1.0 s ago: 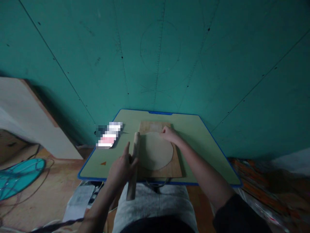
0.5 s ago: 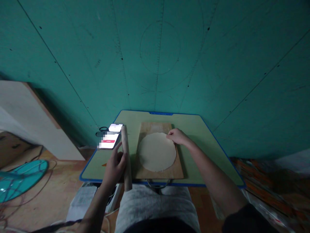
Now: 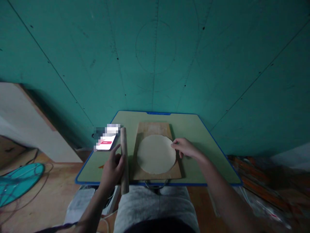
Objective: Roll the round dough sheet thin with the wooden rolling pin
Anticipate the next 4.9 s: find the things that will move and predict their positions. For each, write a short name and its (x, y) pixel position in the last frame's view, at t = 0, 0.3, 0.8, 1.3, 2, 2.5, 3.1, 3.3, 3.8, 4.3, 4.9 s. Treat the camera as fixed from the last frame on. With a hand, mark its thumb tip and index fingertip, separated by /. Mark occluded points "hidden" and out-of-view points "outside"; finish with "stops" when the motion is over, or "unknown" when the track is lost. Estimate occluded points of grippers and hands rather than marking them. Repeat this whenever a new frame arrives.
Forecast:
wooden rolling pin: (124, 159) (124, 158) (124, 158) (125, 159) (125, 159) (125, 159) (126, 154) (138, 156) (150, 154) (148, 139) (148, 151)
left hand: (125, 154)/(121, 145) (124, 154)/(122, 146) (124, 154)/(120, 145) (124, 154)/(121, 145) (125, 155)/(120, 145) (125, 155)/(122, 147) (127, 155)/(126, 148) (138, 159)/(140, 156) (147, 155)/(143, 144) (144, 129)/(139, 126) (158, 157)/(148, 138)
right hand: (171, 146)/(173, 148) (170, 150)/(172, 152) (163, 138)/(165, 140) (162, 136)/(165, 138) (168, 144)/(169, 145) (172, 160)/(177, 165) (174, 145)/(180, 146) (178, 142)/(181, 142) (161, 155)/(164, 141) (153, 125)/(156, 120) (148, 137)/(146, 131)

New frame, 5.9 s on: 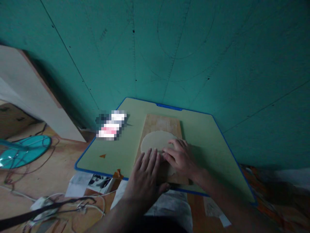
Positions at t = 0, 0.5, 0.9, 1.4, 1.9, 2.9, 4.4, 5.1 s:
wooden rolling pin: (159, 161) (152, 150) (163, 167) (152, 141) (149, 137) (144, 140) (155, 173) (156, 144)
left hand: (169, 183)/(162, 155) (157, 156)/(153, 142) (169, 200)/(167, 171) (159, 139)/(149, 128) (144, 143)/(145, 142) (141, 149)/(142, 142) (151, 169)/(148, 169) (158, 137)/(153, 128)
right hand: (163, 154)/(161, 148) (155, 132)/(154, 121) (173, 170)/(170, 153) (155, 127)/(155, 119) (194, 131)/(196, 134) (182, 148)/(174, 140) (174, 163)/(170, 151) (170, 131)/(169, 124)

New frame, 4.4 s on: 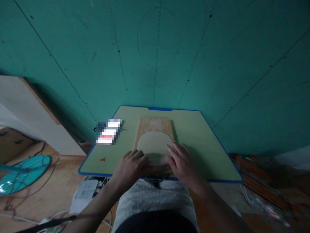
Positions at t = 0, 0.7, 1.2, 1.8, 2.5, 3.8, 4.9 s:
wooden rolling pin: (152, 168) (152, 144) (122, 136) (136, 148) (153, 146) (157, 136) (157, 131)
left hand: (148, 165)/(146, 166) (153, 137)/(148, 129) (126, 141)/(125, 144) (134, 154)/(133, 153) (154, 139)/(149, 129) (150, 121)/(149, 122) (153, 119)/(150, 117)
right hand: (168, 157)/(164, 147) (163, 130)/(162, 124) (170, 149)/(169, 136) (170, 147)/(168, 136) (160, 137)/(161, 129) (164, 122)/(162, 120) (162, 117)/(160, 118)

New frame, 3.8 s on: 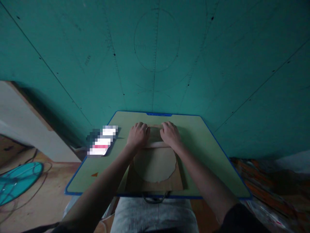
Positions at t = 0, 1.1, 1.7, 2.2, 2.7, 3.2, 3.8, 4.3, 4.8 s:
wooden rolling pin: (155, 144) (155, 138) (179, 133) (190, 135) (190, 135) (189, 135) (190, 135) (189, 137) (185, 141)
round dough sheet: (155, 159) (155, 159) (155, 157) (153, 156) (149, 147) (154, 156) (154, 155) (152, 161) (153, 160)
left hand: (148, 128)/(146, 130) (151, 125)/(148, 124) (142, 136)/(143, 138) (150, 139)/(147, 139) (143, 133)/(139, 137) (141, 162)/(142, 160) (167, 150)/(162, 138) (170, 166)/(166, 149) (134, 177)/(138, 160)
right hand: (163, 129)/(161, 126) (160, 123)/(159, 124) (175, 131)/(177, 135) (189, 130)/(186, 134) (189, 131)/(186, 134) (188, 131)/(186, 134) (188, 131)/(186, 134) (188, 132)/(185, 135) (182, 142)/(182, 144)

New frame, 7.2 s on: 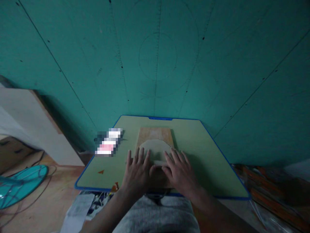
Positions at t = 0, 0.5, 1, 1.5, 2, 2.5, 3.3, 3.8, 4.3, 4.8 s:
wooden rolling pin: (157, 164) (156, 145) (156, 148) (157, 140) (158, 148) (161, 141) (150, 171) (140, 156) (153, 176) (156, 181)
left hand: (154, 165)/(150, 152) (158, 131)/(155, 130) (152, 142)/(151, 137) (156, 128)/(153, 126) (152, 141)/(152, 136) (163, 131)/(163, 127) (143, 176)/(141, 165) (146, 160)/(139, 147) (139, 193)/(154, 172) (143, 198)/(155, 178)
right hand: (163, 166)/(164, 152) (161, 139)/(162, 134) (161, 143)/(163, 135) (166, 129)/(166, 128) (160, 153)/(161, 141) (164, 141)/(165, 135) (161, 172)/(159, 163) (142, 142)/(142, 134) (164, 168)/(160, 156) (161, 158)/(156, 149)

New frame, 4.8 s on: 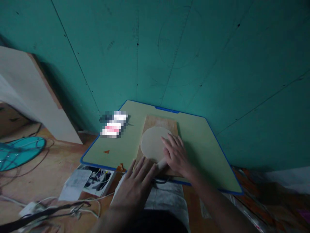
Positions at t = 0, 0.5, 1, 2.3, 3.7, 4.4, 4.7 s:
wooden rolling pin: (158, 168) (147, 158) (150, 159) (154, 152) (156, 138) (157, 136) (157, 133)
left hand: (145, 180)/(158, 165) (144, 165)/(147, 153) (152, 163)/(150, 149) (151, 144)/(151, 134) (156, 125)/(154, 124) (154, 124)/(153, 123) (154, 121)/(154, 119)
right hand: (164, 148)/(160, 138) (153, 136)/(152, 127) (162, 154)/(162, 143) (158, 146)/(159, 135) (161, 127)/(160, 123) (159, 130)/(159, 125) (162, 127)/(161, 123)

